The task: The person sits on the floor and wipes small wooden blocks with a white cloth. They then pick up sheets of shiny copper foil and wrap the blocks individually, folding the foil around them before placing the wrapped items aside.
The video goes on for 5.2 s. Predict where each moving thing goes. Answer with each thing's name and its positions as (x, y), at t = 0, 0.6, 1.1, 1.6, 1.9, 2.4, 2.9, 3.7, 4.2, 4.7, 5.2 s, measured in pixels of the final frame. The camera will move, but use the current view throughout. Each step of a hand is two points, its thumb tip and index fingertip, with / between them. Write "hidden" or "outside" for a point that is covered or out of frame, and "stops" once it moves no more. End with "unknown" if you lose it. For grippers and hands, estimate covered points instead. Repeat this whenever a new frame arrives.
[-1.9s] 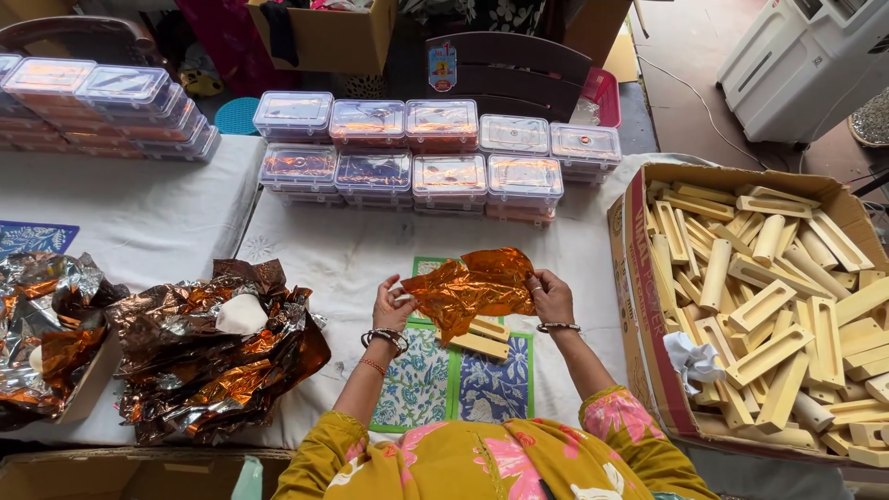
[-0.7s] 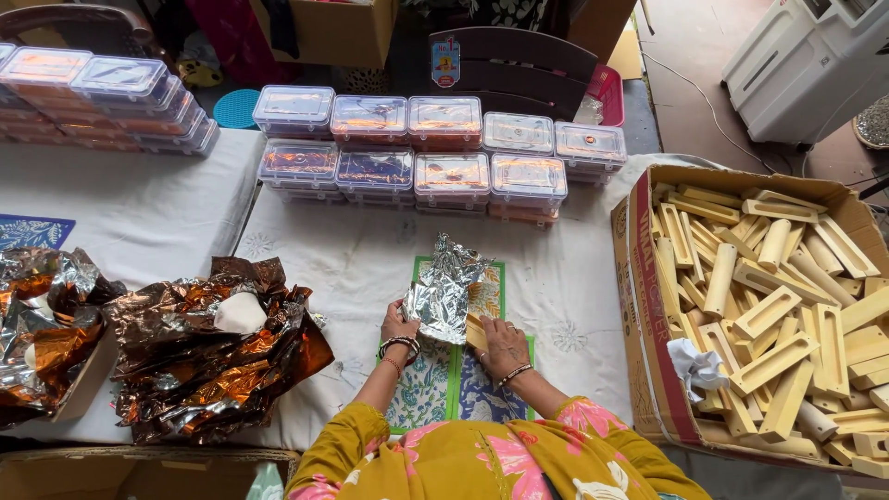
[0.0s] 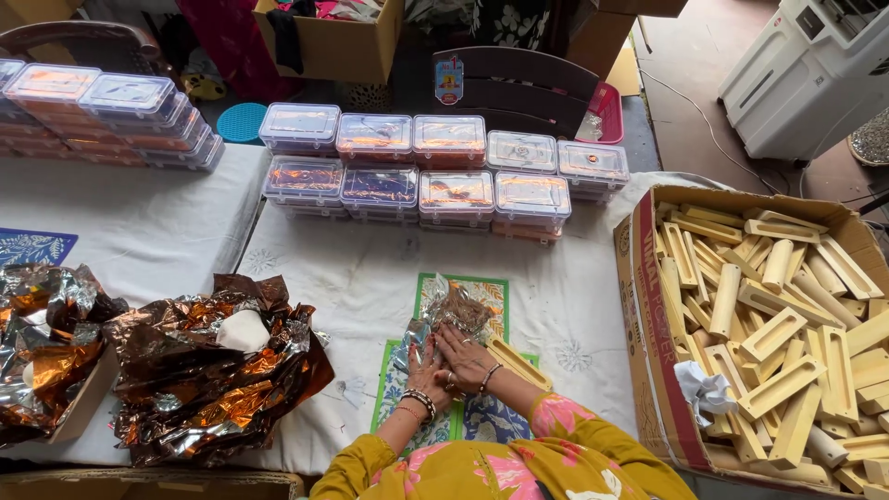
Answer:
copper foil sheet: (451, 317) (442, 319) (451, 320) (455, 330) (458, 328) (453, 326) (451, 318) (461, 316) (472, 321) stops
pair of grooved wooden blocks: (520, 365) (520, 365) (520, 365) (520, 365) (520, 365) (528, 374) (533, 352) (467, 352) (465, 362) (460, 352) (461, 353)
left hand: (464, 387)/(457, 345) (470, 389)/(466, 353) (460, 341)/(454, 322) (449, 332)/(445, 306) (455, 361)/(450, 327) (458, 364)/(453, 330) (462, 362)/(457, 328) (450, 350)/(452, 340) (449, 338)/(446, 338) (447, 333)/(435, 342) (441, 331)/(445, 325)
right hand: (435, 372)/(437, 329) (450, 333)/(460, 304) (466, 352)/(464, 323) (464, 356)/(465, 327) (463, 353)/(464, 325) (516, 392)/(538, 355) (521, 364)/(536, 345) (462, 363)/(477, 337) (465, 351)/(470, 334) (466, 363)/(474, 344) (466, 351)/(470, 342)

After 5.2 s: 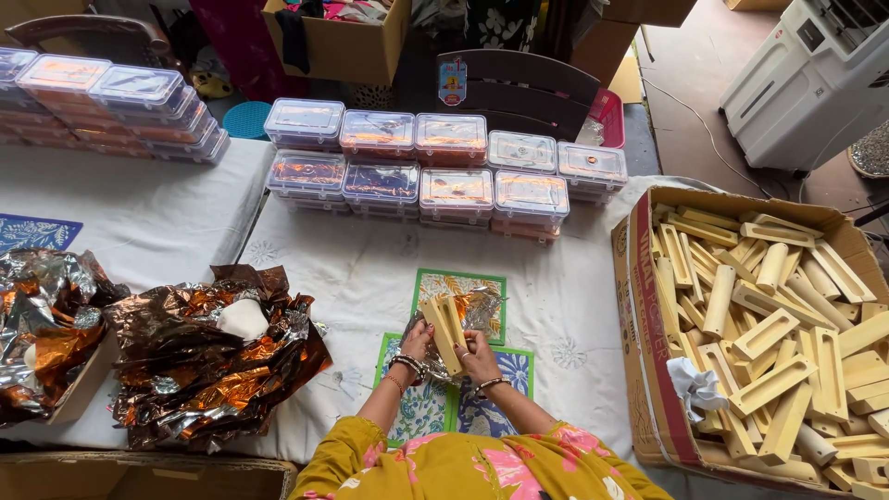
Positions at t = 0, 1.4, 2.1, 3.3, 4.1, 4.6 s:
copper foil sheet: (469, 312) (449, 331) (472, 308) (467, 311) stops
pair of grooved wooden blocks: (446, 332) (463, 340) (448, 317) (438, 348) stops
left hand: (433, 323)/(437, 317) (436, 379)/(436, 356) (446, 321)/(435, 309) (439, 373)/(438, 364) (429, 362)/(430, 335) (422, 358)/(423, 352)
right hand: (456, 343)/(461, 335) (466, 342)/(467, 335) (453, 335)/(456, 317) (459, 367)/(451, 342) (462, 363)/(451, 340) (453, 367)/(447, 343)

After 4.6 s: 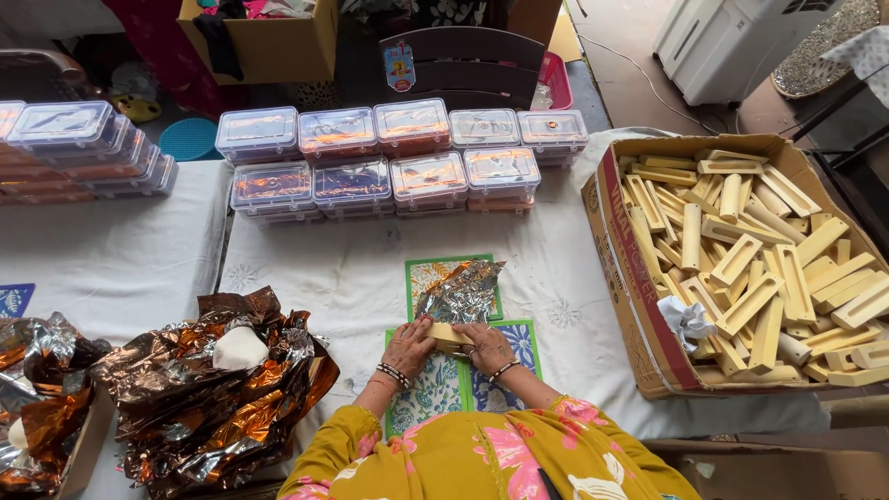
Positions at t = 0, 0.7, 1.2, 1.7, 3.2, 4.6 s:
left hand: (431, 347)/(431, 342) (429, 341)/(436, 335) (434, 331)/(436, 328) (427, 318)/(428, 308) (443, 316)/(447, 307) (426, 325)/(443, 307)
right hand: (465, 348)/(455, 327) (457, 343)/(452, 321) (461, 342)/(461, 320) (459, 339)/(462, 320) (473, 316)/(475, 317) (470, 317)/(489, 303)

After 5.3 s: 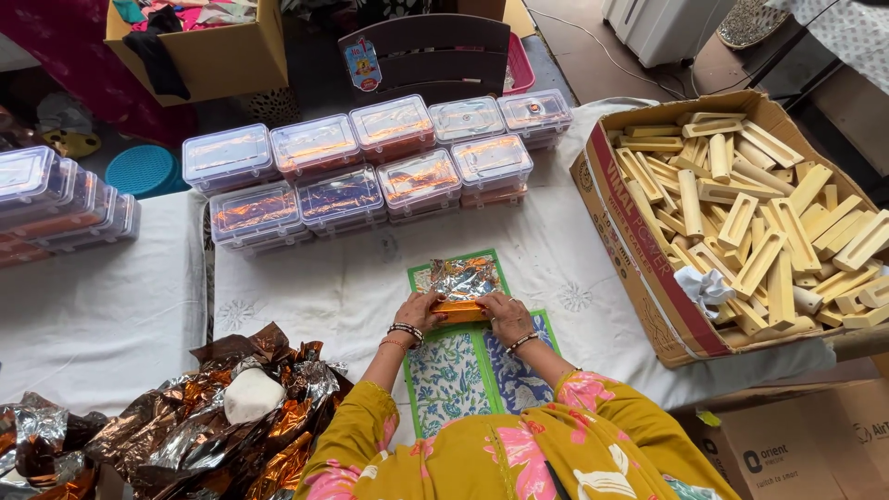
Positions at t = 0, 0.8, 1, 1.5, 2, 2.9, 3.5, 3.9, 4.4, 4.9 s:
copper foil sheet: (463, 287) (463, 281) (462, 288) (462, 291) (459, 294) (463, 297) stops
left hand: (444, 318)/(446, 297) (435, 305)/(442, 293) (440, 309)/(444, 296) (440, 300)/(442, 286) (436, 309)/(438, 295) (443, 299)/(440, 293) (438, 302)/(439, 294) (441, 296)/(446, 291) (441, 312)/(444, 295) (442, 302)/(444, 295)
right hand: (487, 312)/(478, 300) (480, 308)/(484, 288) (484, 310)/(484, 292) (485, 298)/(485, 294) (484, 306)/(484, 289) (488, 292)/(485, 284) (487, 300)/(484, 291) (486, 292)/(485, 289) (488, 307)/(484, 290) (487, 299)/(486, 289)

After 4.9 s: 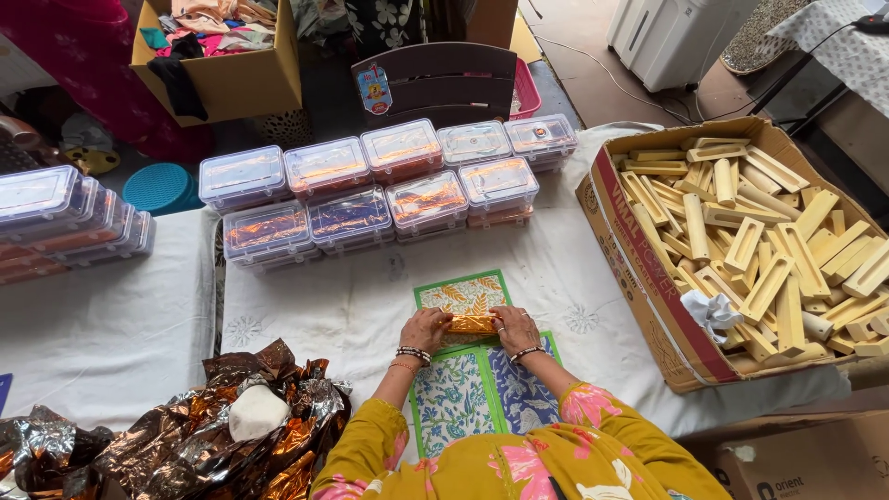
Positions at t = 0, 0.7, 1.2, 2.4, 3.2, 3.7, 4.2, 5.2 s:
copper foil sheet: (472, 324) (467, 298) (461, 299) (538, 280) (581, 233) (589, 241) stops
left hand: (448, 323)/(449, 316) (423, 295)/(414, 268) (454, 301)/(451, 281) (425, 335)/(423, 326) (438, 389)/(434, 382) stops
right hand: (492, 320)/(492, 311) (499, 303)/(490, 305) (497, 306)/(483, 293) (549, 304)/(554, 287) (582, 249)/(600, 240) (589, 266)/(608, 254) (588, 290)/(597, 276) (647, 213)/(647, 205)

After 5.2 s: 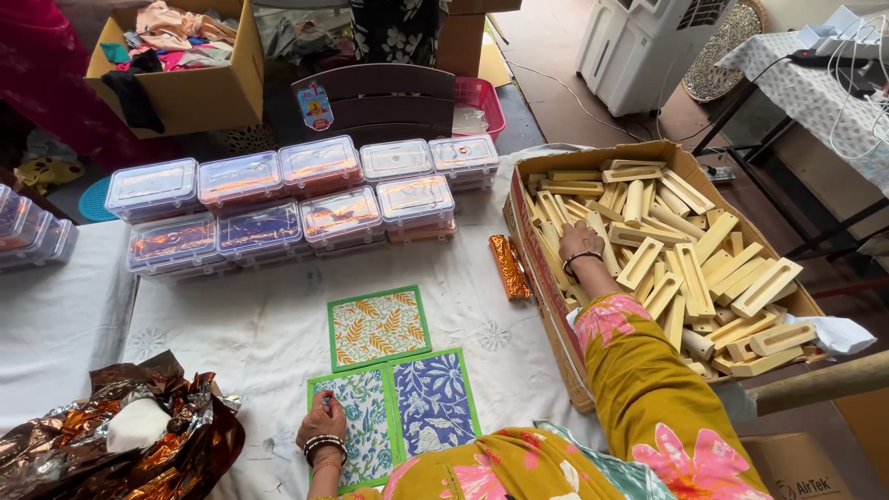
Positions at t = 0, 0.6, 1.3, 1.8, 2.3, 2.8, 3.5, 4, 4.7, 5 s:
wooden block: hidden (576, 207) (596, 229) (564, 218) (550, 206) (565, 203) (432, 316) stops
grooved wooden block: hidden hidden hidden hidden hidden (509, 207) (377, 333) stops
white cloth: (575, 321) (575, 321) (575, 321) (575, 321) (575, 321) (575, 321) (575, 321) (571, 313) (536, 317) (393, 359)
left hand: (332, 398)/(330, 394) (332, 398)/(330, 394) (333, 398)/(331, 393) (332, 397)/(330, 393) (330, 397)/(329, 393) (330, 398)/(328, 394) (334, 396)/(333, 391) (333, 395)/(332, 388) (391, 361)/(383, 333) (392, 361)/(405, 353)
right hand: (561, 239)/(563, 232) (615, 193)/(609, 200) (575, 241)/(593, 231) (549, 228)/(567, 217) (538, 217)/(553, 207) (546, 212)/(562, 202) (412, 292)/(430, 266) (560, 306)/(573, 291) (548, 316)/(555, 315) (395, 360)/(398, 343)

